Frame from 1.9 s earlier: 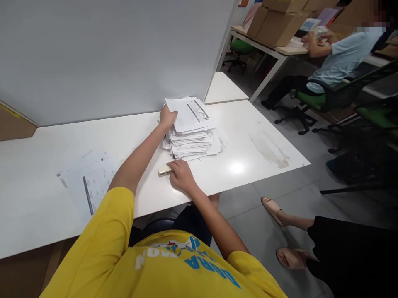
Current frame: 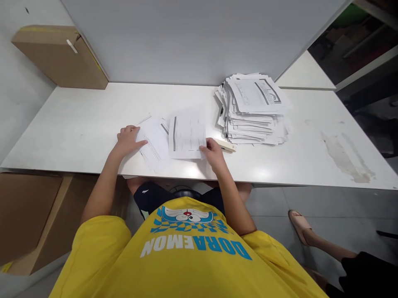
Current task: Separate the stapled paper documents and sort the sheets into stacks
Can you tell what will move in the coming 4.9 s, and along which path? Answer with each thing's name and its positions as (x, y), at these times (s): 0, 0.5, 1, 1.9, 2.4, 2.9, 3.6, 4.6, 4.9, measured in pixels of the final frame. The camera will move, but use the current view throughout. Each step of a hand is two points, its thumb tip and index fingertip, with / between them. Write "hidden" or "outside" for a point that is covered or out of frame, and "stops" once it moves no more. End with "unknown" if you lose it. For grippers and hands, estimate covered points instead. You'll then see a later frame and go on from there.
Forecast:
cream stapler: (225, 146) (225, 146) (225, 146) (225, 146) (214, 137) (206, 130) (195, 128) stops
printed form set with dark stripe: (187, 134) (184, 140) (171, 140) (169, 138) (208, 152) (239, 161) (227, 148) (231, 150) (229, 161)
left hand: (147, 140)/(141, 130) (142, 134)/(140, 127) (145, 124)/(138, 115) (159, 129)/(158, 122) (198, 124)/(199, 124) (205, 136)/(206, 130) (206, 142)/(202, 138) (204, 148)/(199, 140) (193, 134)/(195, 119)

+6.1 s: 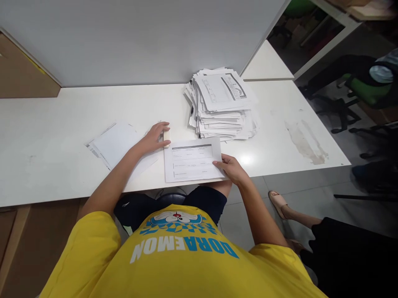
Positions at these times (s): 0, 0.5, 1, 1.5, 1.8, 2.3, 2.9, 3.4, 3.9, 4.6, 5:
printed form set with dark stripe: (193, 161) (243, 113) (233, 103) (226, 93) stops
mostly blank white paper set: (116, 145) (116, 145) (116, 145) (134, 164) (133, 169) (120, 164) (171, 178) (191, 155) (193, 169) (192, 169) (190, 164)
left hand: (170, 142)/(170, 132) (166, 138)/(167, 128) (104, 108)/(122, 106) (141, 197)/(148, 186) (127, 200)/(128, 195) (103, 181)/(100, 170) (143, 180)/(144, 171) (172, 176)/(159, 161) (165, 173)/(160, 164) (150, 151)/(151, 143) (157, 146)/(168, 142)
right hand: (212, 162)/(209, 158) (253, 129)/(254, 129) unknown

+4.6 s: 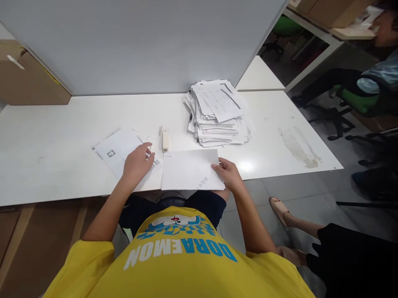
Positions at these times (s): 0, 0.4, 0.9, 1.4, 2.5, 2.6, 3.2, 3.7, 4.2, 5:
mostly blank white paper set: (192, 170) (190, 166) (189, 167) (192, 166) (219, 105) stops
paper set with small photo: (119, 154) (119, 154) (119, 154) (119, 154) (134, 165) (134, 167) (163, 194) (180, 150) (186, 158) (187, 168)
left hand: (153, 154)/(153, 146) (159, 149)/(169, 145) (159, 153)/(169, 149) (158, 154)/(169, 147) (140, 194)/(142, 177) (133, 194)/(142, 179) (156, 203)/(165, 205) (152, 162)/(151, 150) (174, 155)/(180, 149) (159, 167)/(157, 161)
right hand: (211, 165)/(209, 163) (209, 161)/(207, 158) (208, 161)/(206, 159) (211, 160)/(210, 158) (223, 121)/(250, 112) unknown

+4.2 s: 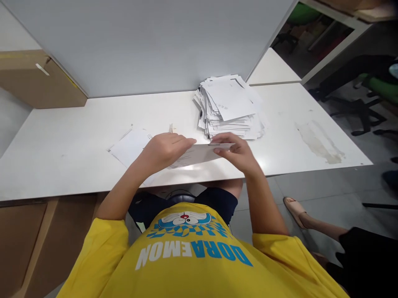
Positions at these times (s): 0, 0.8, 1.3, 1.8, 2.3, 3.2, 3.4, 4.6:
paper set with small photo: (199, 152) (199, 163) (202, 165) (202, 162) (203, 160) (255, 105) (245, 101) (229, 97)
left hand: (188, 148)/(194, 144) (172, 162)/(169, 156) (175, 168)/(168, 151) (174, 155)/(173, 138) (166, 157)/(179, 143) (169, 153)/(180, 141) (169, 153)/(180, 141) (155, 189)/(158, 175)
right hand: (214, 151)/(213, 139) (214, 166)/(212, 164) (218, 165)/(217, 157) (219, 161)/(217, 153) (218, 158)/(216, 151) (259, 122)/(264, 111) (251, 114)/(256, 101) (210, 145)/(209, 135)

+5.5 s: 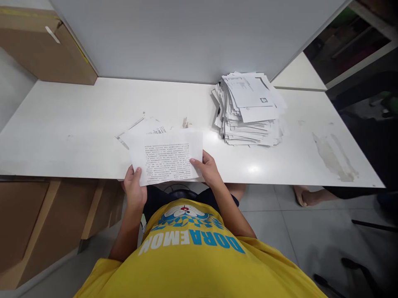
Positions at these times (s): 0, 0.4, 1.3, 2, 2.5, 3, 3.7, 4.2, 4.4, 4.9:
printed form set with title header: (166, 157) (162, 148) (198, 158) (200, 160) (184, 170) (181, 173) (203, 147) (201, 146) (204, 149) (205, 154)
left hand: (141, 166)/(141, 161) (141, 157)/(140, 156) (156, 158)/(152, 155) (184, 168)/(180, 160) (174, 181)/(172, 172) (172, 183)/(169, 177) (178, 158)/(174, 153) (182, 154)/(162, 131) (180, 151)/(164, 132) (181, 152)/(177, 144)
right hand: (191, 159)/(189, 152) (216, 160)/(211, 157) (250, 173)/(257, 158) (220, 184)/(220, 182) (191, 196)/(189, 182) unknown

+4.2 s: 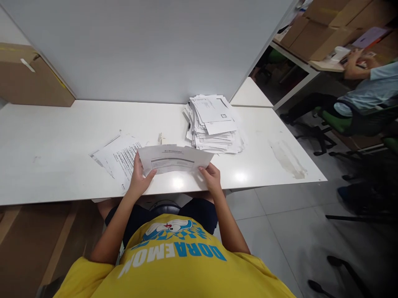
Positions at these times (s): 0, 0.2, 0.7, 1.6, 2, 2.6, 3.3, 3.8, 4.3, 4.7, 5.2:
cream stapler: (164, 142) (164, 142) (164, 142) (164, 142) (164, 142) (168, 146) (166, 144) (164, 150) stops
printed form set with title header: (175, 160) (178, 162) (179, 166) (187, 177) (188, 176) (190, 170) (192, 168) (227, 109) (221, 118) stops
paper set with dense bold text: (121, 161) (121, 161) (121, 161) (121, 161) (121, 161) (121, 161) (121, 161) (121, 161) (121, 161) (129, 167) (136, 174)
left hand: (155, 169)/(137, 148) (154, 166)/(139, 148) (155, 166)/(152, 159) (159, 170)/(157, 162) (158, 167)/(159, 157) (161, 161)/(171, 151) (160, 161)/(169, 150) (159, 157)/(164, 149) (135, 156)/(138, 152) (123, 182)/(121, 173) (114, 180)/(105, 173)
right hand: (199, 167)/(197, 165) (197, 169)/(196, 166) (198, 171)/(195, 169) (203, 180)/(202, 179) (205, 177)/(203, 177) (207, 172)/(204, 170) (212, 171)/(210, 171) (234, 120)/(233, 116) (237, 139)/(247, 135) (209, 151)/(208, 146) (174, 170)/(175, 162)

